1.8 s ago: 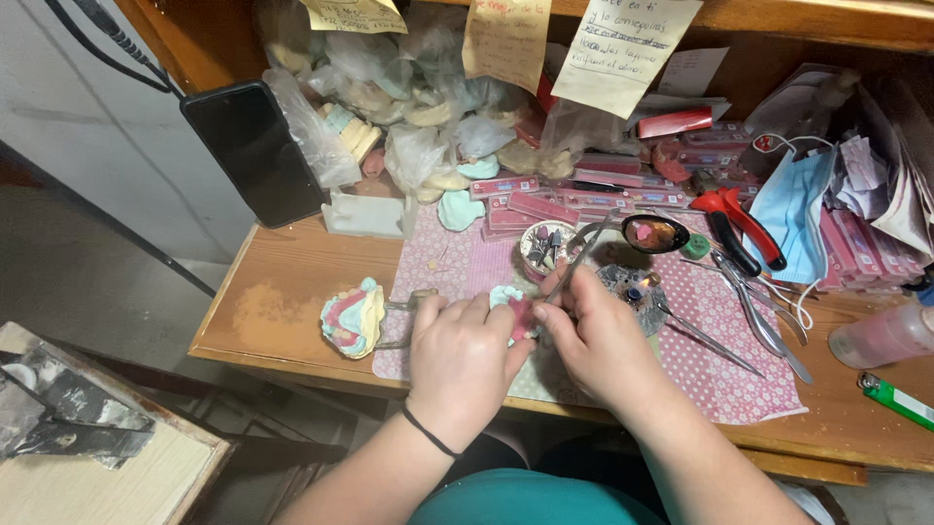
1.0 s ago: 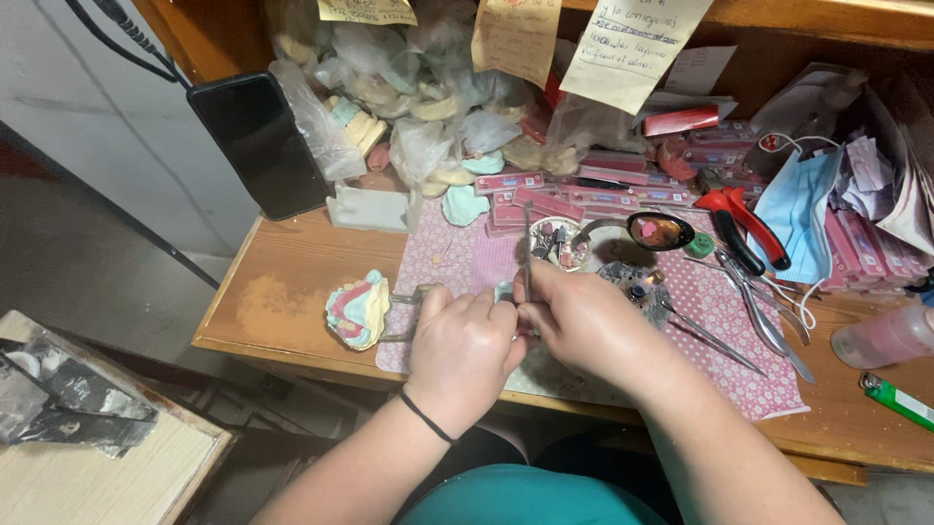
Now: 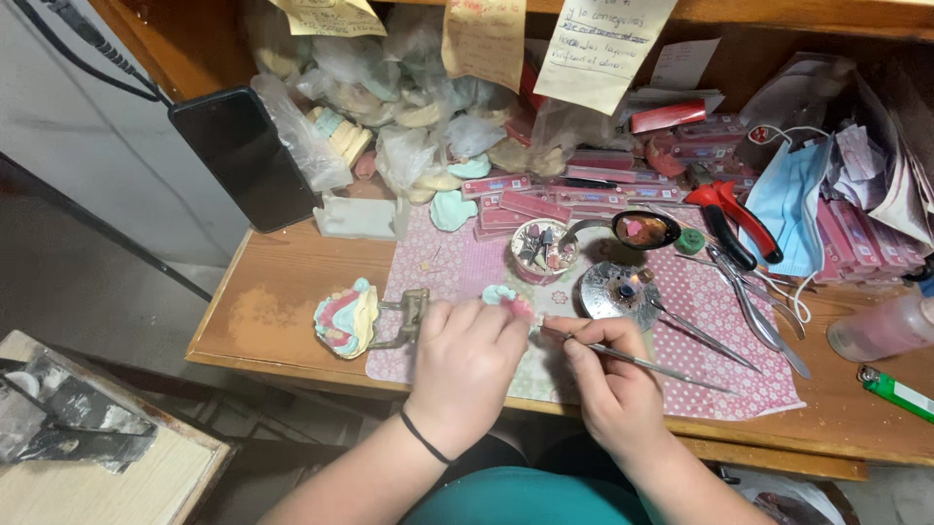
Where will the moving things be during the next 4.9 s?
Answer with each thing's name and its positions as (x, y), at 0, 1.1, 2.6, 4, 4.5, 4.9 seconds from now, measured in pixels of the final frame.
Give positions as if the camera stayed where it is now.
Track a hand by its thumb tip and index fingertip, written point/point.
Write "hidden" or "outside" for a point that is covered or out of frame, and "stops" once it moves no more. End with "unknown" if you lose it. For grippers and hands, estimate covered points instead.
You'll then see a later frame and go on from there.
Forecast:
thin metal wax carver: (635, 360) (703, 299) (717, 307) stops
metal wax spatula: (706, 338) (706, 338) (730, 333) (711, 341) (652, 360) (607, 360)
left hand: (515, 318)/(517, 324) (460, 249)/(462, 260) (401, 238)/(404, 254) (522, 341)/(488, 342) (524, 344)/(494, 338) (526, 348)/(503, 335)
right hand: (577, 344)/(581, 344) (733, 317)/(739, 315) (718, 339)/(713, 337) (682, 327)/(665, 307) (610, 357)/(598, 334) (580, 353)/(568, 350)

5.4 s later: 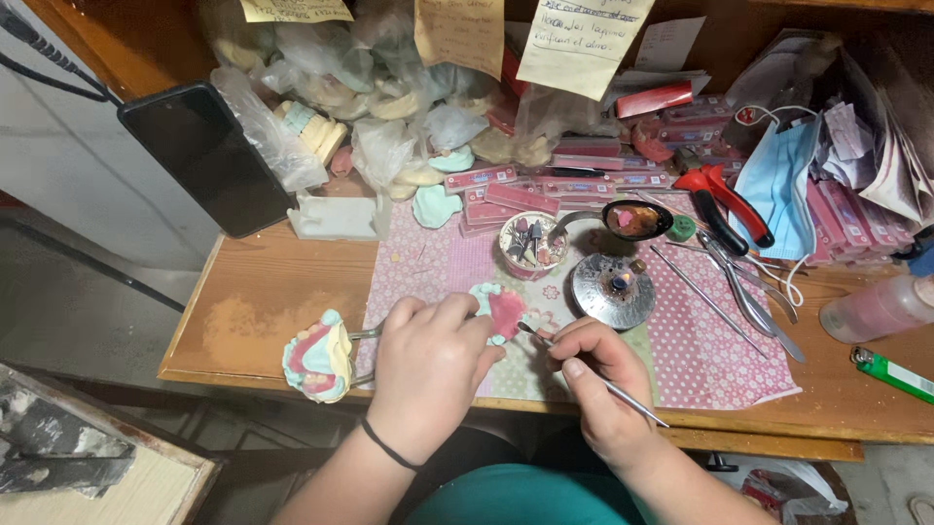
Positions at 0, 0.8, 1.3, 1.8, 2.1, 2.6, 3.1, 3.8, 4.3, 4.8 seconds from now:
metal articulator with dental casts: (401, 341) (400, 327) stops
metal wax spatula: (598, 379) (587, 395) (579, 401) (573, 400) (572, 405) (561, 409) (581, 402) (579, 402) (585, 392) (575, 405)
right hand: (572, 359)/(558, 357) (554, 380)/(555, 377) (545, 384)/(570, 398) (543, 384)/(564, 397) (540, 387)/(564, 400) (527, 387)/(552, 398) (547, 382)/(569, 396) (543, 379)/(567, 394) (550, 371)/(576, 389) (544, 387)/(565, 399)

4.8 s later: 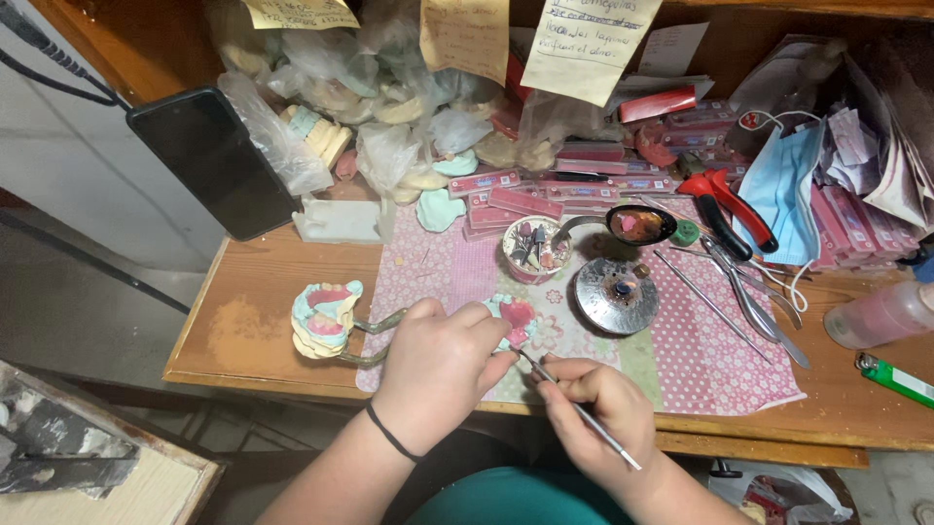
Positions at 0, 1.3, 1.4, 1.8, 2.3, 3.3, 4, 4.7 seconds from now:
metal articulator with dental casts: (410, 327) (409, 333) (408, 333) (408, 334) (410, 348) (409, 346) (406, 338) (406, 328)
metal wax spatula: (579, 410) (591, 398) (589, 396) (589, 395) (752, 287) (639, 394) (580, 401) (575, 386)
right hand: (548, 391)/(570, 404) (556, 378)/(583, 392) (554, 379)/(582, 392) (555, 377)/(583, 388) (701, 262)/(725, 261) (610, 387)/(635, 395) (548, 381)/(570, 399) (542, 370)/(558, 384)

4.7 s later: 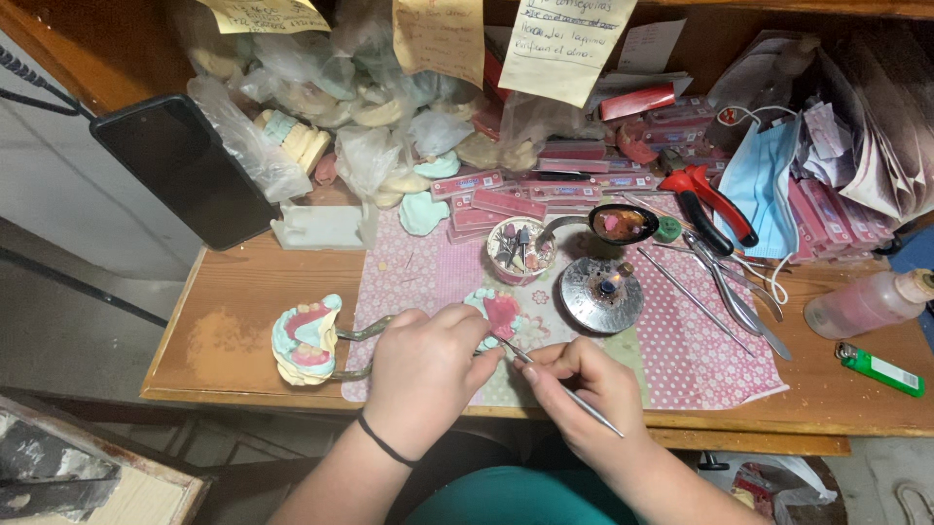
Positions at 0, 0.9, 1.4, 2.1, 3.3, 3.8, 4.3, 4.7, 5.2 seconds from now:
metal wax spatula: (563, 388) (543, 405) (548, 406) (553, 399) (548, 398) (554, 397) (567, 361) (525, 344) (636, 335)
left hand: (499, 354)/(485, 334) (497, 346)/(487, 327) (497, 348)/(479, 332) (494, 348)/(481, 324) (495, 349)/(481, 331) (495, 351)/(478, 332) (493, 359)/(472, 342) stops
right hand: (529, 373)/(546, 386) (520, 383)/(541, 401) (525, 385)/(549, 403) (530, 388)/(551, 395) (525, 384)/(546, 396) (531, 384)/(551, 393) (519, 367)/(537, 354) (505, 346)/(515, 364) (588, 328)/(612, 332)

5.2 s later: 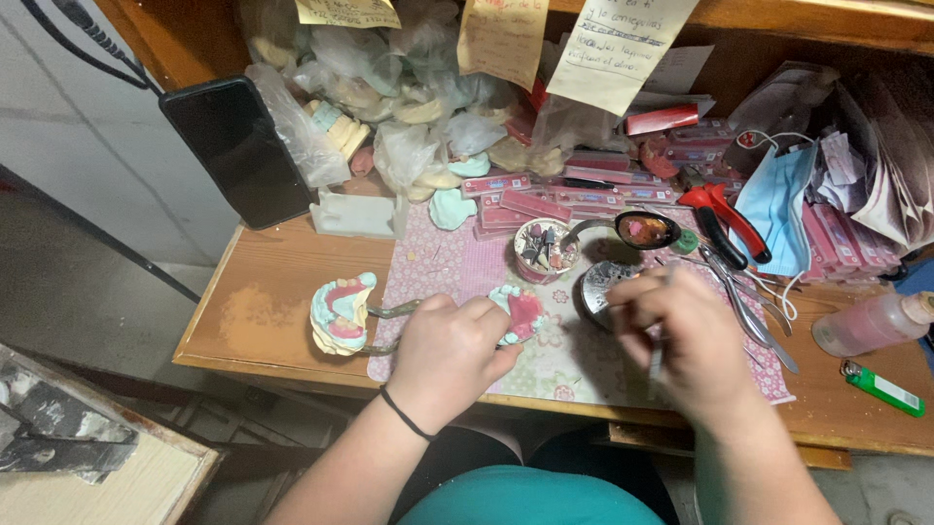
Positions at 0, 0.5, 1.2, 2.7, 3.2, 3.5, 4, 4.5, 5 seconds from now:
metal articulator with dental casts: (423, 321) (423, 319) (424, 317) (424, 325) (429, 318) (430, 306) (427, 302) (440, 309) (437, 311)
metal wax spatula: (660, 332) (724, 234) (547, 325) (751, 291) (692, 327) (710, 335) stops
plastic torch bottle with pink liquid: (873, 324) (873, 324) (873, 324) (873, 324) (873, 324) (873, 324) (879, 325) (629, 368) (592, 355)
left hand: (518, 344)/(500, 335) (517, 345)/(494, 339) (513, 348)/(499, 334) (519, 349)/(497, 317) (528, 342)/(502, 317) (523, 339)/(492, 317) (522, 336)/(488, 313) (536, 337)/(501, 328) (534, 342)/(488, 339)
right hand: (613, 324)/(637, 328) (690, 222)/(715, 233) (529, 332)/(533, 331) (762, 287)/(738, 269) (716, 334)/(710, 328) (798, 333)/(825, 350) (855, 332)/(931, 315) (613, 399)/(652, 337) (569, 380)/(606, 334)

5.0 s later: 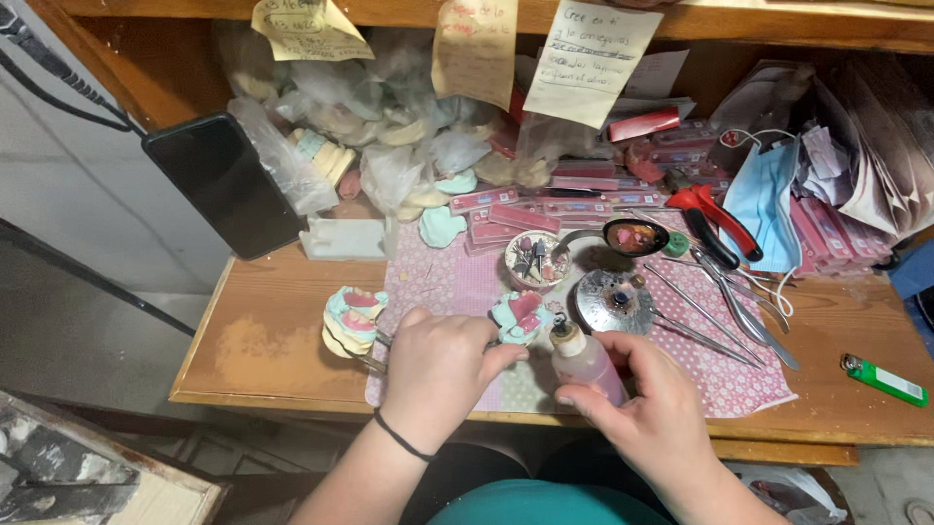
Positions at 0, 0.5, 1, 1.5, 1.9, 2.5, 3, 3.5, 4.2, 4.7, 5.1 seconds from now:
plastic torch bottle with pink liquid: (587, 366) (582, 370) (575, 372) (675, 354) (880, 314) stops
flat metal tweezers: (771, 341) (771, 341) (771, 341) (771, 341) (771, 341) (771, 341) (766, 322) (784, 338) (630, 364) (563, 361) (558, 360)
left hand: (527, 358)/(480, 357) (526, 357)/(479, 358) (525, 358)/(479, 358) (526, 373)/(489, 357) (522, 367)/(489, 338) (522, 365)/(495, 337) (524, 362)/(498, 334) (528, 365)/(499, 335) (534, 368)/(505, 345) stops
right hand: (564, 394)/(598, 345) (554, 399)/(592, 348) (551, 399)/(584, 350) (661, 382)/(703, 312) (883, 325)/(922, 290) (781, 327)/(778, 315) (788, 341)/(776, 308) (830, 371)/(828, 365) (647, 378)/(639, 376) (587, 398)/(571, 364) (578, 400)/(567, 360)

